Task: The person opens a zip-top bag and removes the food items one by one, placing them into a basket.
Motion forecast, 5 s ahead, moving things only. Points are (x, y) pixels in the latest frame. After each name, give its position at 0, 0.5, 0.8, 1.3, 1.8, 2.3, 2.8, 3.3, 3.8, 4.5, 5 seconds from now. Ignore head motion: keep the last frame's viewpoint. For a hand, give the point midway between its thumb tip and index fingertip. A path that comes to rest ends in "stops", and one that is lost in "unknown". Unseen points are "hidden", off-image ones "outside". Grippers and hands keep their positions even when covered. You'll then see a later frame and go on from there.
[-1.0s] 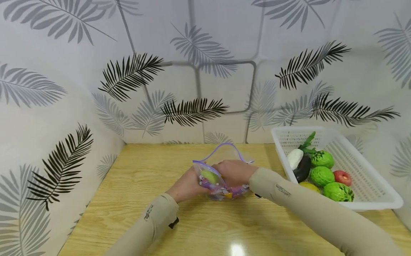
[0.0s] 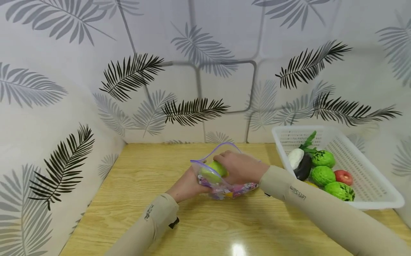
green pear: (214, 171) (260, 153) (306, 160) (330, 187) (335, 188) stops
small yellow pumpkin: hidden (229, 179) (229, 179) (229, 179) (229, 179) (229, 179) (229, 179) (227, 180) (226, 180) (225, 177) (229, 165)
right hand: (218, 166) (261, 151) (297, 157) (321, 181) (304, 172) (236, 165) (232, 168) (234, 175) (228, 173) (224, 171) (225, 157)

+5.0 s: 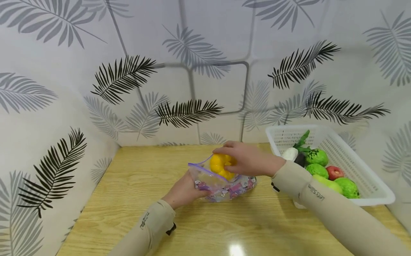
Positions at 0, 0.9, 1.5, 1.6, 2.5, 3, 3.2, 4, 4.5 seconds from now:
small yellow pumpkin: (222, 166) (300, 165) stops
dark avocado: (246, 177) (246, 177) (246, 177) (246, 177) hidden hidden hidden (231, 172) (274, 136)
right hand: (220, 158) (290, 156) (260, 153) (248, 156) (228, 169) (229, 172) (229, 173) (227, 166) (270, 133)

